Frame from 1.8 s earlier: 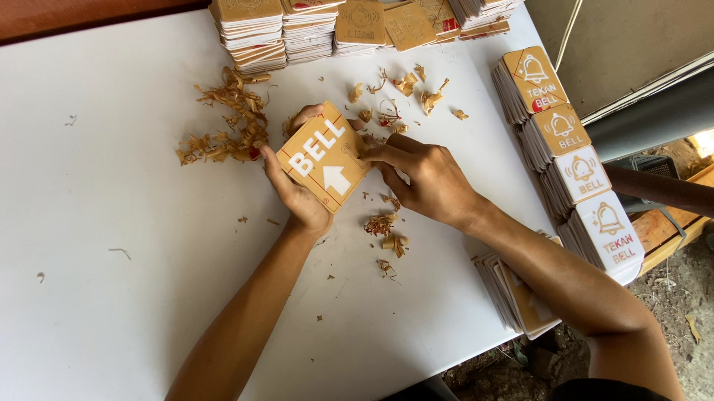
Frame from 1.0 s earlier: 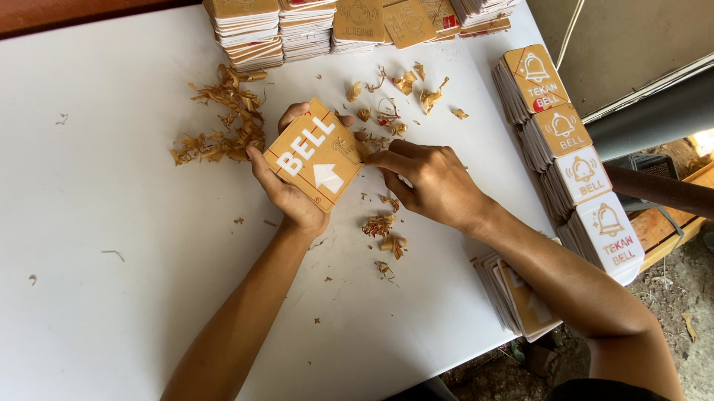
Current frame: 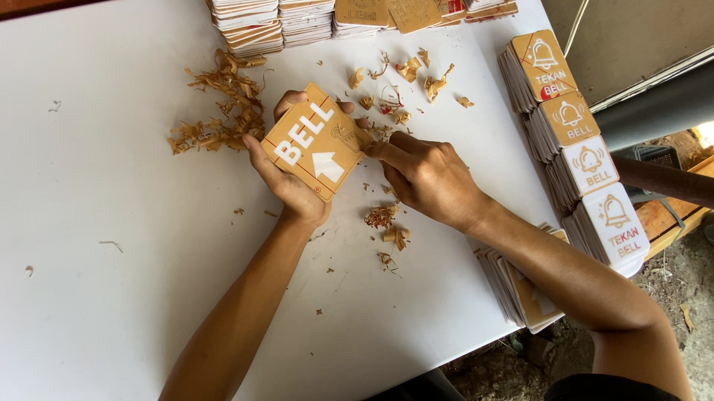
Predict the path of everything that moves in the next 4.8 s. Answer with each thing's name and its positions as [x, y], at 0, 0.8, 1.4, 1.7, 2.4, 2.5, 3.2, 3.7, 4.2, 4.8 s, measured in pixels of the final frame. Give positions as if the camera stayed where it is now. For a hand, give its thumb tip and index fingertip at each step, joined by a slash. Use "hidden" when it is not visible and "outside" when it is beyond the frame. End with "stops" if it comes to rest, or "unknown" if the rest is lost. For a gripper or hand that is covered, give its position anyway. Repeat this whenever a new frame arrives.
tan BELL arrow sign: [312, 143] [315, 143] [325, 145] [326, 146] [324, 144] [327, 146] [324, 145] [328, 146] stops
silver craft knife: hidden hidden hidden hidden [397, 139] [398, 153] [413, 133] [395, 148] [394, 134] [380, 153]
left hand: [243, 134]/[302, 88] [246, 137]/[307, 90] [254, 136]/[304, 99] [261, 138]/[314, 97] [257, 138]/[311, 94] [257, 137]/[305, 95] [250, 136]/[315, 88] [256, 134]/[305, 94] [257, 135]/[314, 91] [264, 130]/[314, 93]
right hand: [387, 160]/[371, 157] [387, 157]/[360, 147] [395, 144]/[370, 131] [399, 134]/[374, 121] [404, 132]/[384, 109] [391, 146]/[372, 117] [400, 136]/[379, 121] [388, 150]/[367, 133] [392, 144]/[373, 122] [379, 155]/[364, 145]

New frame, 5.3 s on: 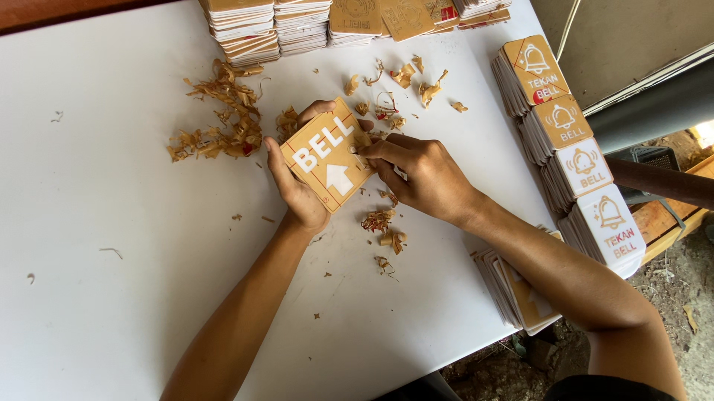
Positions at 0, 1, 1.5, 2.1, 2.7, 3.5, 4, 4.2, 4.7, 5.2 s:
tan BELL arrow sign: [328, 154] [332, 155] [331, 154] [336, 154] [339, 160] [352, 165] [359, 168] [356, 167] [359, 168] [378, 120]
silver craft knife: [375, 158] hidden hidden [405, 156] [390, 161] hidden hidden hidden hidden hidden
left hand: [262, 138]/[327, 106] [268, 141]/[336, 109] [262, 138]/[312, 104] [269, 135]/[328, 104] [276, 144]/[336, 99] [313, 140]/[361, 120] [322, 140]/[370, 124] [322, 141]/[369, 128] [316, 130]/[375, 117] [351, 154]/[399, 143]
right hand: [373, 159]/[360, 155] [373, 160]/[350, 151] [384, 161]/[359, 152] [386, 158]/[363, 130] [395, 172]/[376, 156] [356, 189]/[336, 193] [357, 193]/[331, 193] [361, 195]/[341, 196] [374, 179]/[346, 172] [408, 129]/[391, 109]

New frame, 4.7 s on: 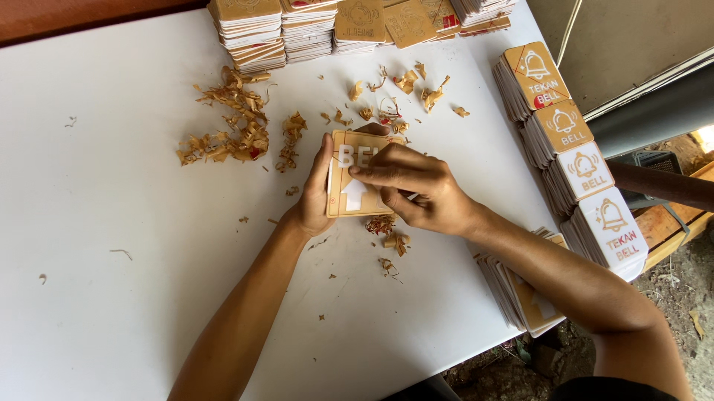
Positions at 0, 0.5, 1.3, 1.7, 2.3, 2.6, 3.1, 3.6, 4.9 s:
tan BELL arrow sign: [364, 173] [384, 125] [575, 290] stops
tan BELL arrow sign: hidden [374, 181] [350, 154] [354, 162] [356, 163] [353, 161] [358, 160] [354, 158] [308, 179]
silver craft knife: hidden hidden [447, 194] [384, 137] [372, 130] [388, 128] [453, 128] hidden hidden
left hand: [323, 135]/[379, 122] [357, 157]/[403, 147] [305, 127]/[349, 94] [320, 144]/[354, 127] [320, 140]/[355, 125] [315, 136]/[350, 115] [319, 129]/[360, 95] [309, 129]/[360, 103] [302, 230]/[285, 168]
right hand: [379, 182]/[352, 175] [412, 133]/[396, 114] [444, 209]/[410, 219] [393, 148]/[344, 109] [357, 136]/[330, 126] [370, 132]/[346, 121] [445, 132]/[417, 113] [502, 169]/[471, 153] outside

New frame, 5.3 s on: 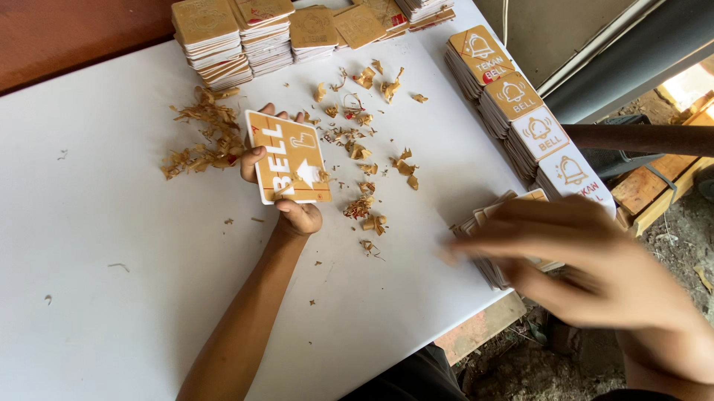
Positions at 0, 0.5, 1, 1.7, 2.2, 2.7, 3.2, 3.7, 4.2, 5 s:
tan BELL arrow sign: [288, 158] [321, 181] [302, 166] [285, 166] [306, 141] [343, 175] [326, 156] [363, 162] [581, 205] [521, 245]
silver craft knife: hidden [385, 198] [379, 211] [404, 215] [418, 217] [370, 194] [421, 207] [447, 179] [496, 212] [545, 245]
stack of BELL arrow signs: [491, 232] [491, 232] [491, 232] [491, 232] [491, 232] [491, 232] [491, 232] [491, 232] [491, 232] [520, 245]
left hand: [280, 205]/[268, 151] [275, 226]/[268, 153] [250, 212]/[256, 142] [316, 224]/[286, 170] [248, 127]/[303, 93] [308, 149]/[365, 114] [261, 131]/[324, 97] [314, 171]/[349, 124] [532, 216]/[522, 155] [495, 269]/[555, 204]
right hand: [504, 247]/[448, 252] [381, 203]/[345, 183] [386, 219]/[350, 221] [419, 272]/[400, 287] [404, 235]/[428, 223] [364, 183]/[331, 160] [409, 215]/[415, 206] [401, 242]/[432, 178] [553, 241]/[611, 181] [494, 279]/[551, 240]

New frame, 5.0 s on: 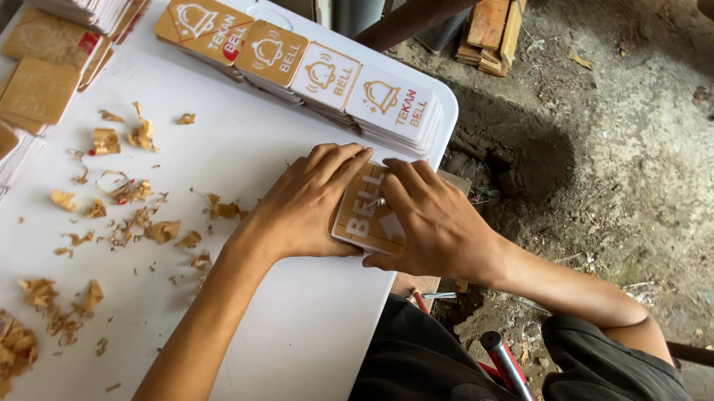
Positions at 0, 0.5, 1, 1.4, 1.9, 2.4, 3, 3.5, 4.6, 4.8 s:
tan BELL arrow sign: [373, 206] [361, 213] [361, 213] [373, 205] [380, 193] [390, 248] [368, 212] stops
silver craft knife: [385, 200] [384, 203] [382, 211] [397, 206] [383, 198] [358, 291] [127, 348] outside [1, 279] [70, 132]
stack of BELL arrow signs: [366, 215] [356, 217] [357, 220] [366, 214] [372, 206] [375, 271] [361, 233] stops
pile of brown paper scraps: [13, 345] [13, 345] [13, 345] [13, 345] [13, 345] [13, 345] [13, 345] [13, 345] [112, 198] [105, 184]
left hand: [363, 251]/[369, 151] [363, 269]/[360, 142] [366, 226]/[332, 153] [365, 212]/[341, 148] [365, 209]/[349, 151] outside/[179, 360] outside outside outside outside
right hand: [364, 267]/[386, 193] [370, 256]/[386, 193] [371, 279]/[388, 207] [376, 275]/[395, 181] [374, 269]/[391, 203] [323, 339]/[355, 285] [130, 359]/[143, 341] outside [32, 304]/[22, 298] [92, 193]/[111, 138]

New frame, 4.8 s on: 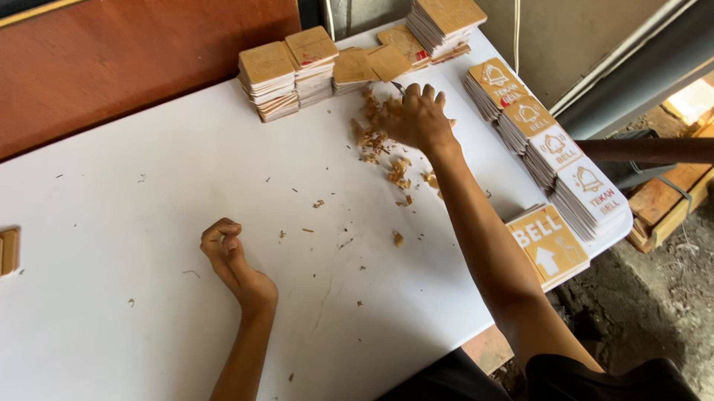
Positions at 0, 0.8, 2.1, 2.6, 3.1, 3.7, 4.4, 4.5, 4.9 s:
silver craft knife: [400, 89] [340, 104] [417, 102] [405, 47] [390, 30] [433, 27] [370, 218] [377, 219] [370, 184]
pile of brown paper scraps: [382, 125] [166, 201] stops
brown paper-covered square sign: [388, 62] [388, 62] [388, 62] [393, 55] [379, 47] [414, 63] [338, 266] [344, 267] [325, 242]
left hand: [231, 240]/[235, 234] [233, 245]/[238, 238] [292, 251]/[296, 239] [395, 285]/[401, 280] [663, 357]/[693, 317] outside/[522, 380] [356, 284]/[381, 242] [366, 281]/[380, 238] [336, 238]/[337, 204]
right hand: [381, 124]/[408, 105] [344, 124]/[341, 112] [407, 125]/[425, 128] [401, 73]/[418, 73] [382, 70]/[399, 48] [445, 77]/[436, 70] [365, 264]/[356, 245] [368, 262]/[365, 242] [371, 225]/[377, 206]

